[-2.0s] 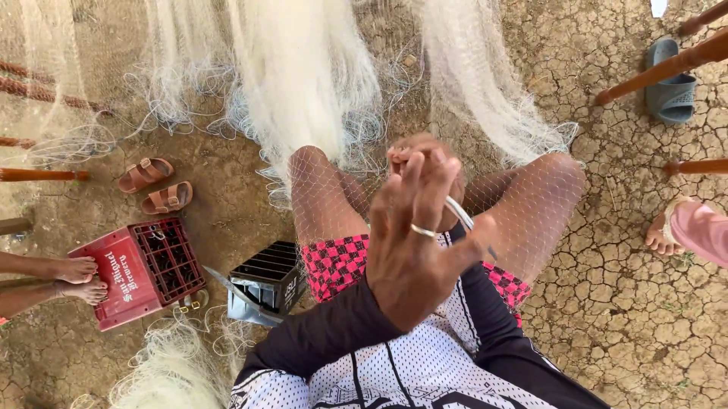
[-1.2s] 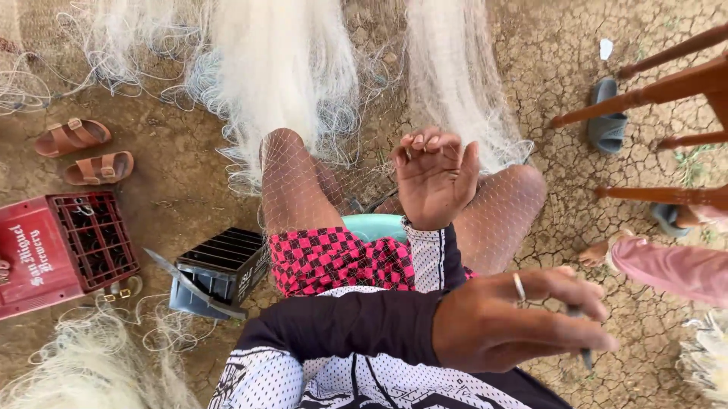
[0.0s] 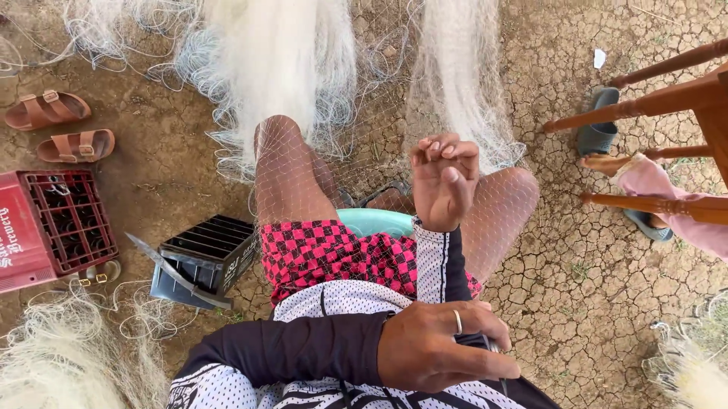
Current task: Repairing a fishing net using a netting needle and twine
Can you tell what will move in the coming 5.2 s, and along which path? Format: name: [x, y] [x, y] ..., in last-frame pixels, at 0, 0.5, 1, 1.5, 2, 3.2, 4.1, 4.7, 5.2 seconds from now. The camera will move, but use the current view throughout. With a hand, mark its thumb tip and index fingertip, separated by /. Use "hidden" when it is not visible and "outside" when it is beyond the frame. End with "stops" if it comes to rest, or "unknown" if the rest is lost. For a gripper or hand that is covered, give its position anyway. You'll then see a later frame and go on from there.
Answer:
slim gray netting needle: [495, 354] [491, 349] [497, 361] [409, 184] [442, 136] [415, 135] [419, 139] [435, 150] [433, 143]
white fine-mesh fishing net: [381, 119] [385, 120] [382, 120] [389, 114] [415, 101] [428, 108] stops
left hand: [490, 373]/[513, 371] [492, 356]/[510, 364] [497, 370]/[518, 378] [429, 188]/[438, 193] [441, 138]/[448, 125] [434, 146]/[444, 142] [432, 138]/[441, 138] [433, 156]/[459, 142] [435, 146]/[458, 158]
right hand: [445, 169]/[449, 159] [463, 169]/[449, 157] [449, 172]/[446, 162] [473, 141]/[450, 152] [453, 139]/[447, 155] [455, 134]/[437, 153] [452, 134]/[434, 152] [438, 138]/[420, 158] [443, 133]/[420, 156]

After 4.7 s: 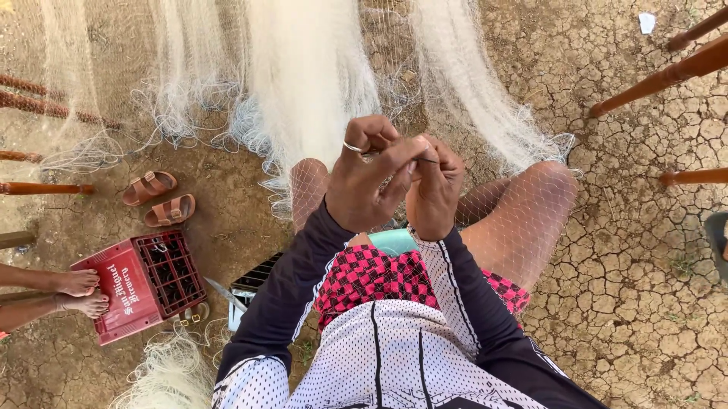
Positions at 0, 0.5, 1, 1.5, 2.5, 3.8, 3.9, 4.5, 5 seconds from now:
slim gray netting needle: [404, 155] [402, 148] [421, 309] [420, 325] [419, 351] [370, 152] [367, 138] [498, 266] [507, 258]
white fine-mesh fishing net: [392, 119] [396, 118] [393, 125] [390, 124] [333, 139] [396, 117] [394, 118] [381, 123] [373, 129]
left hand: [407, 160]/[422, 142] [408, 151]/[426, 157] [445, 321]/[443, 334] [445, 407]/outside [408, 347]/[433, 364] [367, 137]/[376, 132] [377, 139]/[379, 143] [514, 272]/[513, 272] [511, 257]/[529, 262]
right hand: [421, 143]/[407, 165] [418, 137]/[400, 162] [417, 143]/[404, 161] [406, 164]/[395, 165] [395, 171]/[420, 129] [355, 178]/[350, 173] [360, 177]/[360, 170] [383, 169]/[381, 133] [382, 165]/[380, 147]

